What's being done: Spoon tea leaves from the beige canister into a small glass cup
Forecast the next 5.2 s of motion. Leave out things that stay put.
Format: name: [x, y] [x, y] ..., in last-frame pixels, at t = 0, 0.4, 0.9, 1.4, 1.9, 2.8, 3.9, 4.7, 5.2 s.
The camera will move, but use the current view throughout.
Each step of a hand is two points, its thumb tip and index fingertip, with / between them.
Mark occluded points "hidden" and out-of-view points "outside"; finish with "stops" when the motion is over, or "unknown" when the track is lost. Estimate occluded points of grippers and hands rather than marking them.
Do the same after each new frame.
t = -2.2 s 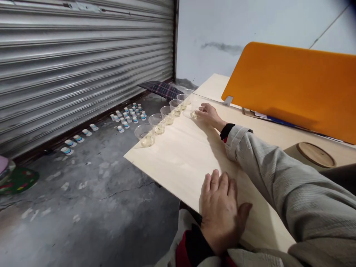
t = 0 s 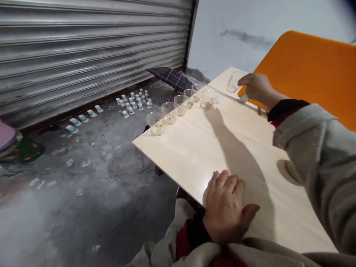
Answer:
clear plastic cup of tea: [219, 112] [241, 146] [206, 192] [136, 139] [136, 134] [141, 132] stops
small clear cup: hidden hidden hidden hidden [275, 163] [275, 163] hidden hidden outside
left hand: [260, 208]/[246, 184] [244, 189]/[220, 161] [217, 186]/[200, 167] [149, 142]/[131, 133] [147, 138]/[132, 128] [143, 156]/[117, 142] [266, 229]/[271, 218] [276, 231]/[275, 221] [274, 229]/[273, 220]

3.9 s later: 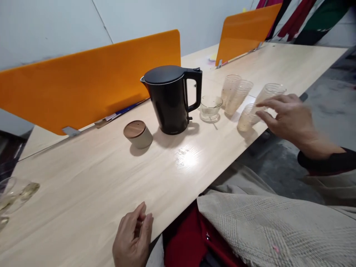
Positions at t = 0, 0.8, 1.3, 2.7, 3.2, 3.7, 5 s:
small clear cup: hidden [258, 104] [169, 163] [159, 171] [159, 171] [159, 181] [160, 179]
right hand: [256, 110]/[255, 107] [266, 104]/[265, 108] [176, 160]/[175, 165] [145, 138]/[140, 124] [144, 158]/[139, 142] [161, 190]/[145, 171] [133, 138]/[131, 122]

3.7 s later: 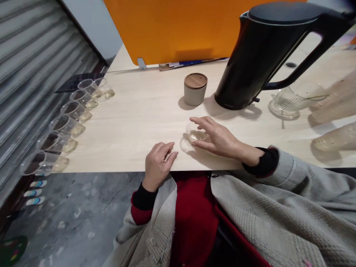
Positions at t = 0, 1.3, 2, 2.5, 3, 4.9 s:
beige canister: [195, 91] [194, 91] [232, 154] [235, 150] [236, 150] [238, 154]
round wooden lid: [196, 81] [195, 80] [245, 146] [245, 144] [278, 121] [261, 133]
long gold spoon: [309, 99] [309, 99] [309, 99] [309, 99] [309, 99] [281, 149]
left hand: [176, 151]/[176, 145] [176, 151]/[175, 145] [232, 182]/[221, 144] [257, 164]/[233, 129] [252, 166]/[232, 133] [251, 175]/[238, 133]
right hand: [193, 142]/[188, 119] [188, 88]/[194, 72] [234, 159]/[235, 127] [230, 157]/[238, 123] [266, 132]/[269, 107] [332, 168]/[303, 158]

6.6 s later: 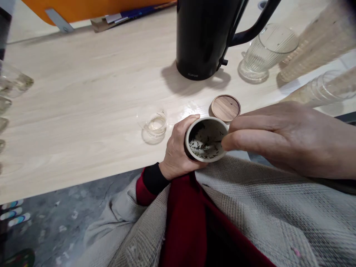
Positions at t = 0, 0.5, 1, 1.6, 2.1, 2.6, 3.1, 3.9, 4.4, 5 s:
beige canister: [206, 141] [207, 142] [202, 136] [200, 135] [199, 135] [199, 135] [199, 135] [198, 134] [199, 135] [201, 136]
round wooden lid: [225, 108] [225, 108] [225, 108] [225, 108] [225, 108] [225, 108] [225, 108] [225, 108] [225, 108] [234, 106]
long gold spoon: [216, 142] [217, 136] [227, 107] [157, 110] [155, 121] [153, 114] [242, 68] [307, 40] [277, 52] [279, 52]
left hand: [216, 164]/[198, 119] [216, 163]/[198, 120] [214, 158]/[192, 117] [214, 158]/[192, 118] [214, 157]/[193, 120] [215, 158]/[194, 122] [209, 153]/[189, 115] [209, 151]/[190, 116] [211, 152]/[191, 116] [214, 155]/[193, 117]
right hand: [235, 140]/[237, 152] [239, 111]/[235, 121] [255, 79]/[259, 83] [197, 105]/[181, 111] [184, 113]/[172, 119] [182, 107]/[168, 112] [309, 56]/[303, 55] [351, 41]/[338, 43] [289, 54]/[301, 39] [220, 121]/[219, 83]

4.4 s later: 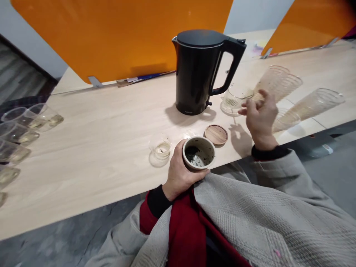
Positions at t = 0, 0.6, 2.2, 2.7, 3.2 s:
beige canister: [198, 155] [200, 156] [110, 115] [143, 104] [149, 104]
round wooden lid: [216, 134] [220, 132] [97, 102] [139, 94] [147, 94]
left hand: [210, 170]/[190, 140] [212, 172]/[192, 141] [123, 120]/[97, 100] [150, 108]/[137, 94] [152, 109]/[147, 92]
right hand: [249, 100]/[254, 92] [212, 142]/[208, 118] [218, 139]/[209, 130] [225, 122]/[218, 115] [227, 87]/[233, 79]

